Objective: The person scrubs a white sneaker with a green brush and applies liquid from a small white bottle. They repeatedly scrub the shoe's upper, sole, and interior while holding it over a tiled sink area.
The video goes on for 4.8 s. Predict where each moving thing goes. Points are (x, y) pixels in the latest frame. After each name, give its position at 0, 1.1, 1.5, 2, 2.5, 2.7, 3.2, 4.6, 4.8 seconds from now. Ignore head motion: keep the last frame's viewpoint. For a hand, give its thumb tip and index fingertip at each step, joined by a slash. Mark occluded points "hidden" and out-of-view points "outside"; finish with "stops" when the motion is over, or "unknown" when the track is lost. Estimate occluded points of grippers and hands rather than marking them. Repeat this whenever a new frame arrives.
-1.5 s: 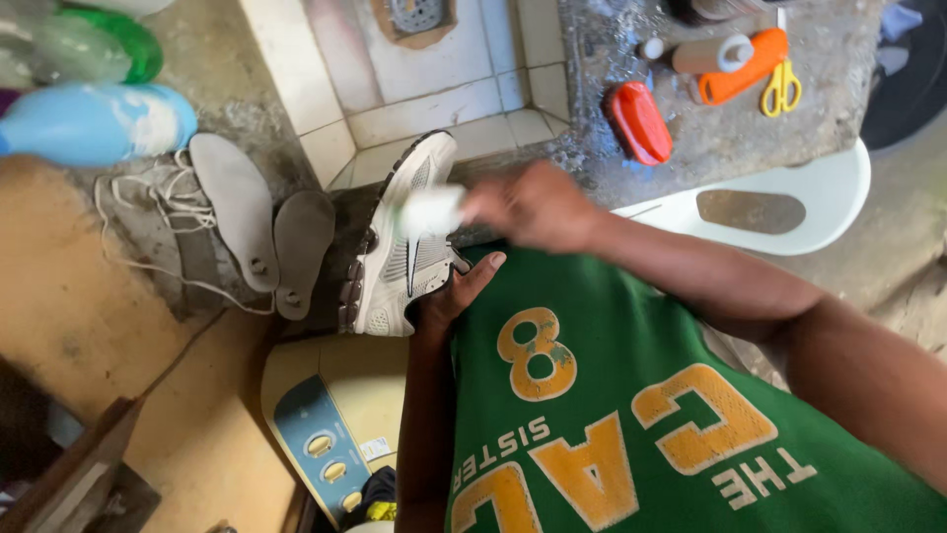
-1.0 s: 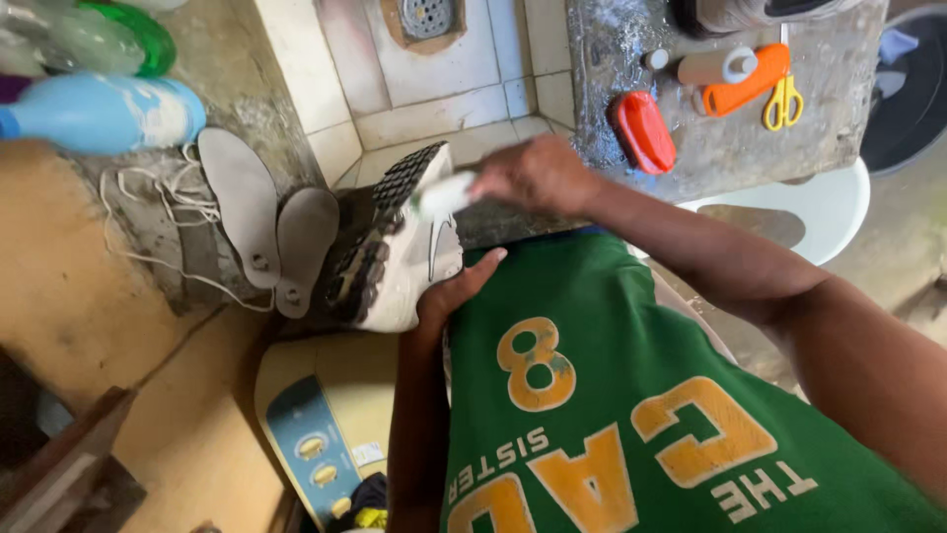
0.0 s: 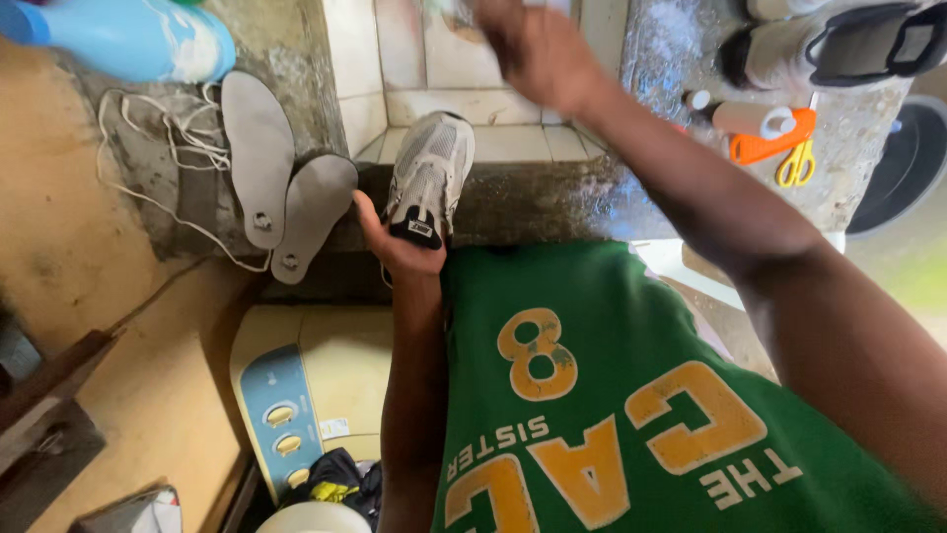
white sneaker: (429, 178) (428, 171) (433, 177) (430, 167) (402, 204) (396, 201) (402, 183) (382, 188) (382, 186)
green and white scrub brush: hidden (458, 156) (468, 129) (470, 106) (444, 129) (434, 137) (505, 140) (425, 115) (413, 173)
left hand: (356, 202)/(412, 165) (340, 197)/(416, 158) (342, 194)/(419, 161) (404, 221)/(379, 163) (395, 218)/(416, 190) (390, 217)/(406, 188) (317, 218)/(385, 161) (280, 184)/(356, 150) (282, 183)/(359, 145)

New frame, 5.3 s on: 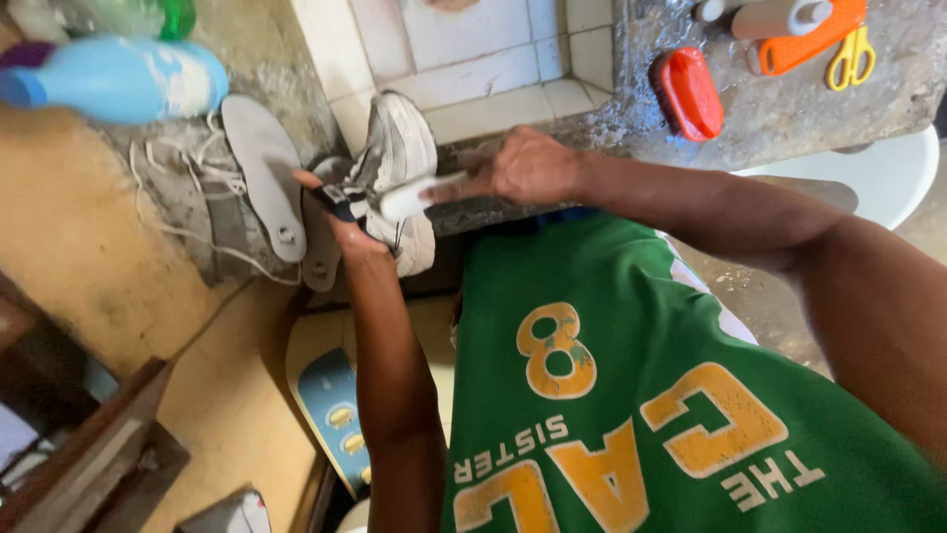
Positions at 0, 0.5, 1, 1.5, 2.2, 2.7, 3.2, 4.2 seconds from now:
white sneaker: (392, 178) (395, 185) (402, 170) (415, 161) (412, 161) (401, 169) (394, 197) (449, 226)
green and white scrub brush: (425, 194) (438, 161) (452, 124) (468, 114) (425, 35) (438, 28) (547, 85) (493, 155)
left hand: (286, 192)/(356, 144) (290, 196)/(359, 148) (309, 196)/(372, 141) (332, 174)/(406, 130) (332, 175)/(405, 129) (317, 206)/(379, 136) (289, 238)/(345, 153) (401, 241)/(448, 217)
right hand: (482, 153)/(419, 163) (472, 30)/(417, 3) (497, 165)/(463, 115) (491, 142)/(468, 93) (458, 106)/(447, 57) (454, 99)/(446, 36) (570, 131)/(557, 90) (533, 167)/(496, 145)

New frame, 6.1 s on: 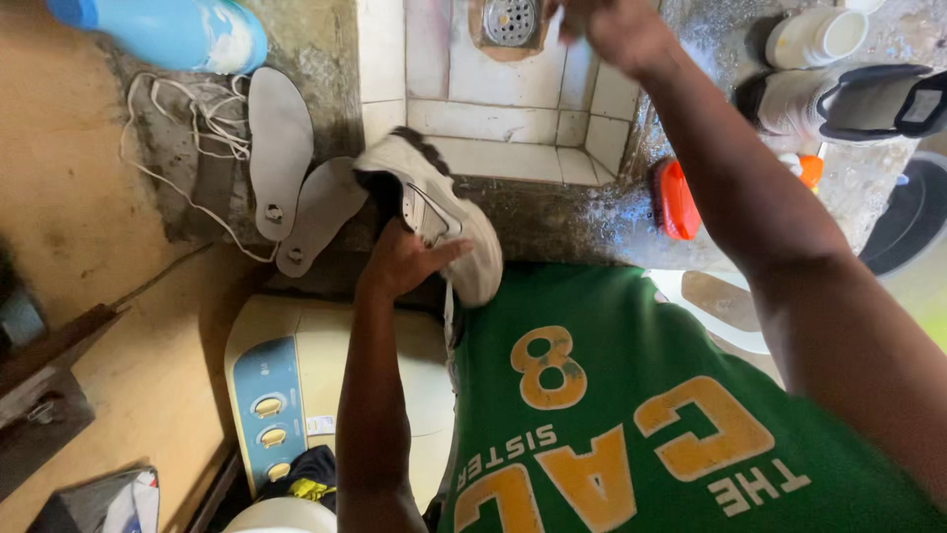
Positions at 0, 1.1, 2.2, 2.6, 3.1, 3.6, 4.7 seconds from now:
white sneaker: (436, 212) (448, 245) (466, 191) (520, 135) (599, 155) (638, 163) (577, 120)
green and white scrub brush: hidden (485, 222) (695, 192) (709, 202) stops
small white bottle: (789, 164) (789, 164) (789, 164) (799, 132) outside outside outside
left hand: (468, 246)/(449, 210) (400, 214)/(438, 228) (463, 211)/(456, 202) (516, 179)/(509, 162) (606, 191)/(605, 123) (652, 224)/(674, 146) (626, 230)/(619, 192)
right hand: (557, 8)/outside (488, 226)/(497, 197) (647, 215)/(664, 199) (752, 140)/(805, 121) (807, 138)/(882, 81) (914, 150)/(892, 150) (876, 272)/(868, 306)

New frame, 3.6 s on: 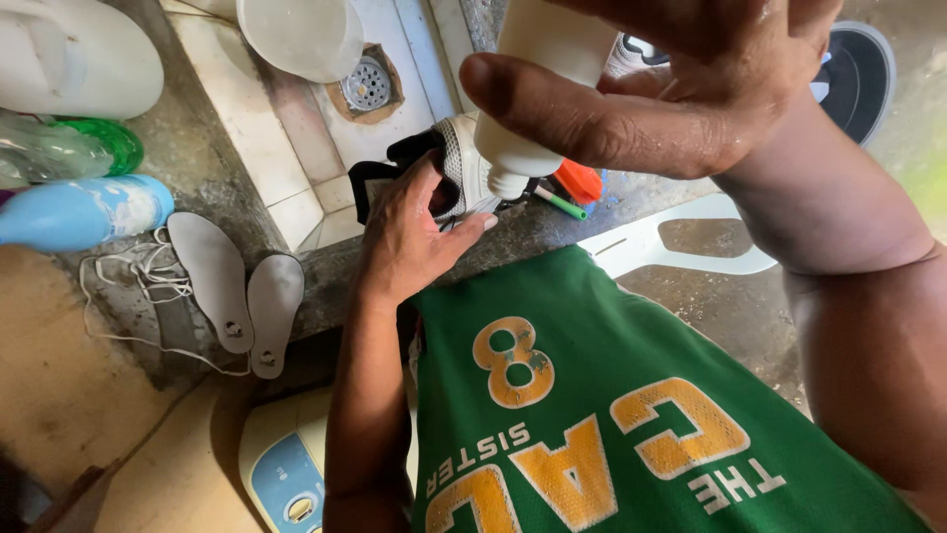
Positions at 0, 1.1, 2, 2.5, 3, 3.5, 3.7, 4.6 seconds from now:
white sneaker: (451, 170) (412, 153) (388, 219) (352, 244) (331, 253) (342, 259) (342, 246) (403, 205)
green and white scrub brush: (556, 200) (556, 200) (556, 200) (556, 200) (462, 195) (337, 138) (291, 117) (398, 221)
small white bottle: (540, 81) (604, 128) (589, 104) (590, 118) stops
left hand: (491, 215)/(471, 146) (497, 227)/(477, 198) (424, 255)/(408, 237) (322, 279)/(335, 240) (320, 291)/(322, 259) (288, 247)/(336, 257) (285, 227)/(339, 250) (385, 162)/(387, 224)
right hand: (559, 91)/(506, 101) (590, 191)/(555, 221) (557, 125)/(582, 79) (571, 175)/(585, 145) (497, 204)/(492, 181) unknown

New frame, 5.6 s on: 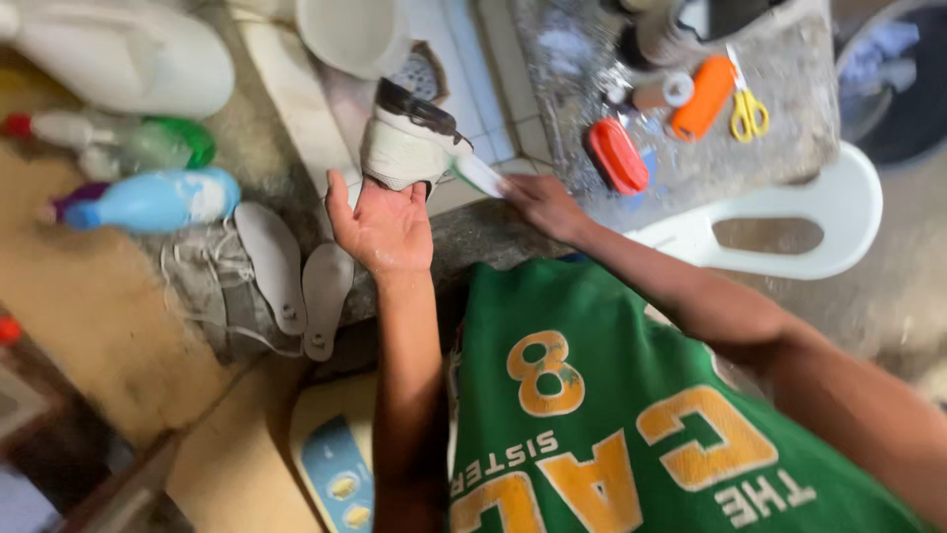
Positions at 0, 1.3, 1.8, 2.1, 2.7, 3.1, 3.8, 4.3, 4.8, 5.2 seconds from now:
white sneaker: (410, 141) (441, 224) (436, 233) (424, 229) (418, 247) (409, 244) (413, 227) (407, 231) (406, 234) (424, 224)
green and white scrub brush: (482, 176) (477, 207) (457, 215) (435, 271) (422, 91) (401, 116) (434, 198) (411, 175) (417, 197) (423, 219)
left hand: (330, 172)/(377, 122) (377, 225)/(431, 211) (374, 262)/(399, 244) (374, 268)/(394, 265) (396, 278)/(400, 284) (376, 260)/(396, 259) (367, 258)/(387, 243) (373, 258)/(392, 241) (425, 288)/(406, 238) (446, 293)/(420, 262)
right hand: (499, 177)/(501, 189) (493, 207)/(530, 195) (471, 211)/(498, 211) (447, 250)/(473, 246) (463, 89)/(480, 85) (483, 130)/(441, 115) (488, 229)/(440, 208) (454, 188)/(412, 176) (437, 92)/(422, 86) (481, 204)/(433, 190)

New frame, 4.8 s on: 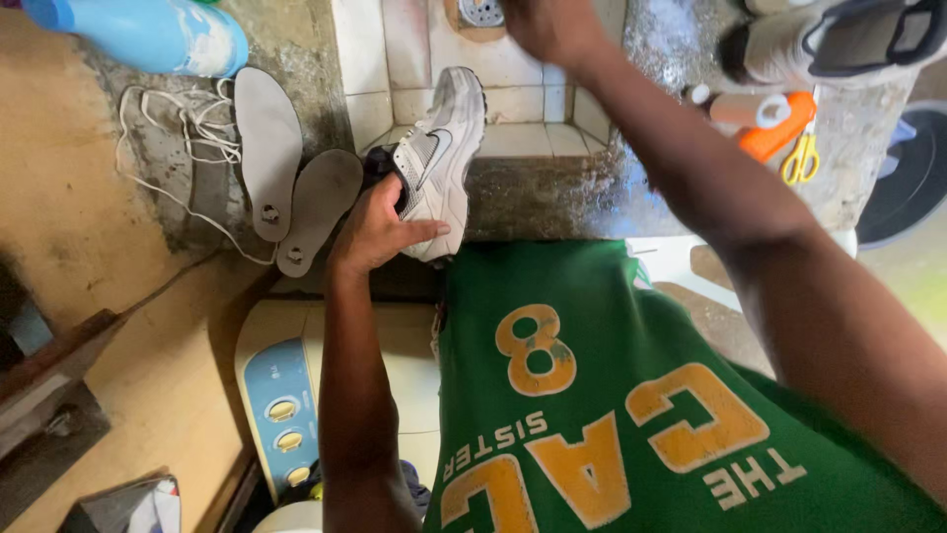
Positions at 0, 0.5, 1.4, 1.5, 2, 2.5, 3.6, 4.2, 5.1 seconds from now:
white sneaker: (438, 163) (453, 157) (443, 146) (434, 146) (446, 136) (460, 130) (484, 108) (552, 82) (576, 56)
green and white scrub brush: (475, 106) (489, 118) (396, 58) (381, 48) (502, 100) (532, 146) (668, 256) stops
small white bottle: (749, 110) (749, 110) (749, 110) (749, 110) (749, 110) (749, 110) (763, 71) (721, 145) (731, 110)
left hand: (445, 228)/(434, 167) (457, 239)/(436, 198) (337, 170)/(422, 138) (333, 171)/(420, 132) (336, 175)/(434, 126) (352, 164)/(445, 121) (401, 171)/(449, 126) (403, 142)/(508, 119) (411, 109)/(534, 77)
right hand: (505, 11)/outside (526, 154)/(484, 122) (516, 55)/(487, 20) (498, 133)/(475, 124) (518, 155)/(481, 124) (541, 160)/(493, 132) (730, 75)/(761, 56) (662, 162)/(619, 163) (672, 163)/(620, 177)

